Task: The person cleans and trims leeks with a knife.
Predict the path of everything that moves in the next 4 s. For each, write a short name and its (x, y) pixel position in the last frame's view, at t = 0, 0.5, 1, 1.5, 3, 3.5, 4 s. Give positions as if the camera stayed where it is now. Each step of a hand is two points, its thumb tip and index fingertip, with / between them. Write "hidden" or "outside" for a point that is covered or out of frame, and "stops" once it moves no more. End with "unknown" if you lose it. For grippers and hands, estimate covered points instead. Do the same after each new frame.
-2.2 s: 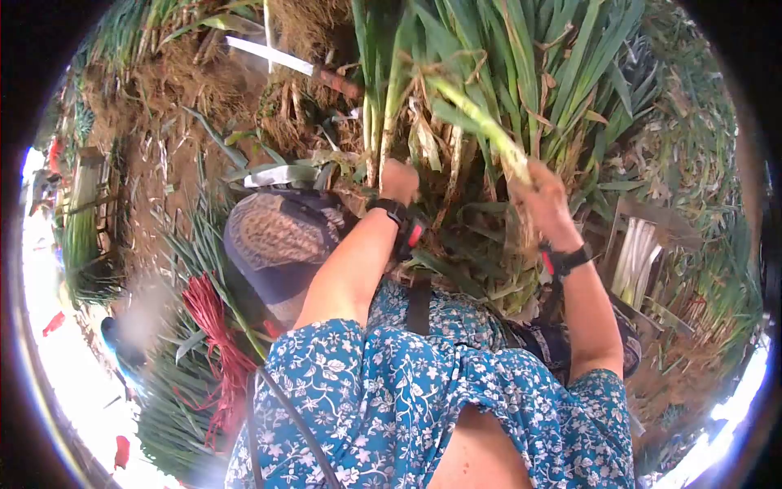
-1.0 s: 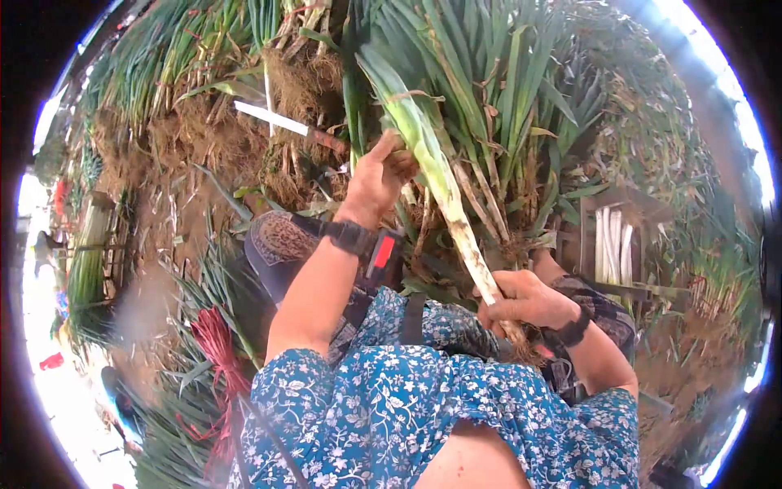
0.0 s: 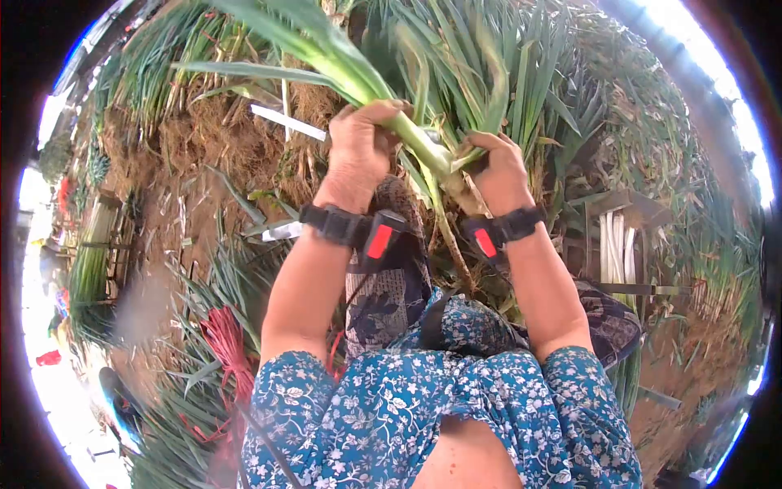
thick leek with straight white stalk: (403, 128) (378, 143) (369, 155) (390, 153) (366, 122) (406, 111) (373, 114)
left hand: (392, 105)/(395, 100) (376, 120)/(368, 108) (362, 107)/(356, 106) (383, 115)/(383, 95) (324, 100)/(348, 104) (374, 100)/(379, 99) (335, 108)/(335, 110)
right hand: (475, 151)/(473, 143) (515, 276)/(518, 268) (530, 254)/(531, 245) (424, 206)/(433, 206) (474, 158)/(453, 139) (496, 127)/(481, 131) (569, 191)/(566, 194)

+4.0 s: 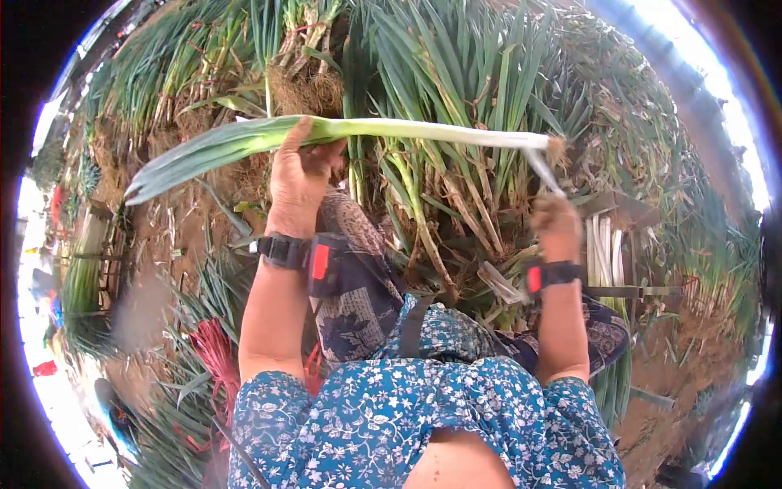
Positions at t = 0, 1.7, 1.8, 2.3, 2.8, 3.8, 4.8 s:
thick leek with straight white stalk: (348, 127) hidden hidden (657, 339) (629, 321) hidden hidden

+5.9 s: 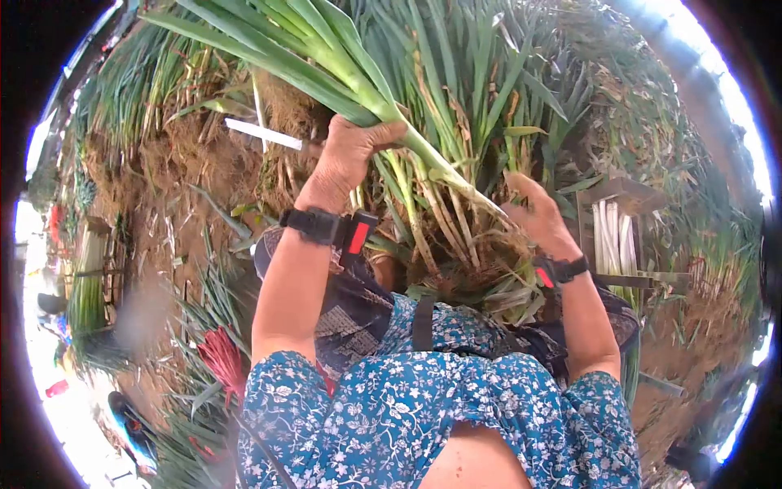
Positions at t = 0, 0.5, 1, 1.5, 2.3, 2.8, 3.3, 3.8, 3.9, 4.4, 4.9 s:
leafy leek with curved white stalk: (389, 120) (405, 103) (389, 99) (354, 164) (369, 179) (326, 171) (314, 178) (312, 181) (308, 182) (300, 194) (287, 169)
left hand: (399, 124)/(398, 109) (425, 112)/(418, 107) (494, 275)/(491, 260) (380, 155)/(384, 157) (389, 169)/(395, 183) (312, 129)/(305, 146) (256, 153)/(253, 168) (266, 149)/(263, 161) (270, 143)/(264, 156) (252, 160)/(246, 174) (233, 157)/(249, 164)
right hand: (506, 217)/(511, 187) (457, 210)/(465, 201) (497, 202)/(505, 192) (475, 244)/(479, 211) (454, 237)/(453, 245) (516, 255)/(520, 254) (501, 244)/(492, 211) (501, 246)/(493, 238) (499, 244)/(491, 236) (506, 239)/(505, 234) (479, 266)/(474, 254)

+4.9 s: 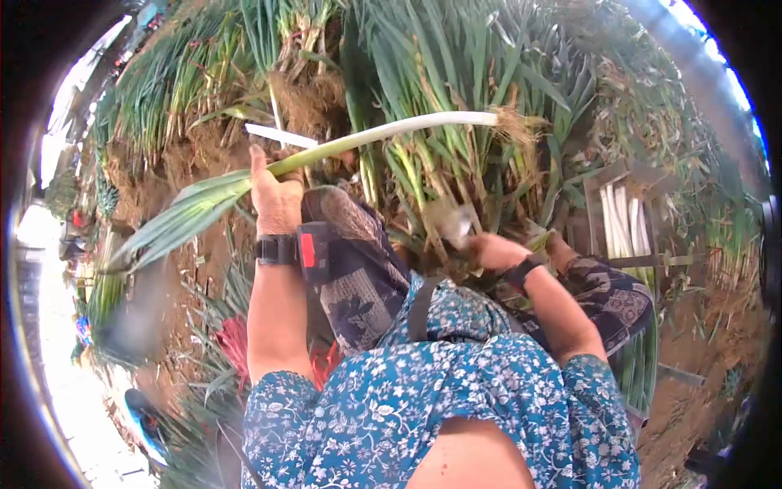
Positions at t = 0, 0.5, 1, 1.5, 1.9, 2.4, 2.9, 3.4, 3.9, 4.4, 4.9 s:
leafy leek with curved white stalk: (299, 159) (518, 142) (663, 178) hidden (691, 335) (662, 301) (663, 293) hidden hidden hidden hidden
leek with dry brown outer skin: hidden hidden hidden hidden hidden hidden hidden (503, 167) (497, 171) (527, 160) (518, 149)
pale green leek with bent muddy stalk: (413, 181) (413, 181) (413, 181) (413, 181) (413, 181) (413, 181) (413, 181) (413, 181) (413, 181) (413, 181) (453, 181)
left hand: (251, 145)/(265, 152) (431, 115)/(457, 127) (570, 172)/(581, 171) (588, 220)/(590, 225) (532, 220)/(532, 221) (543, 227)/(542, 229) (557, 203)/(555, 208) (472, 79)/(479, 84) (426, 105)/(434, 106) (426, 110)/(432, 109) (384, 123)/(390, 120)
right hand: (484, 249)/(479, 238) (572, 151)/(553, 134) (659, 170)/(656, 152) unknown

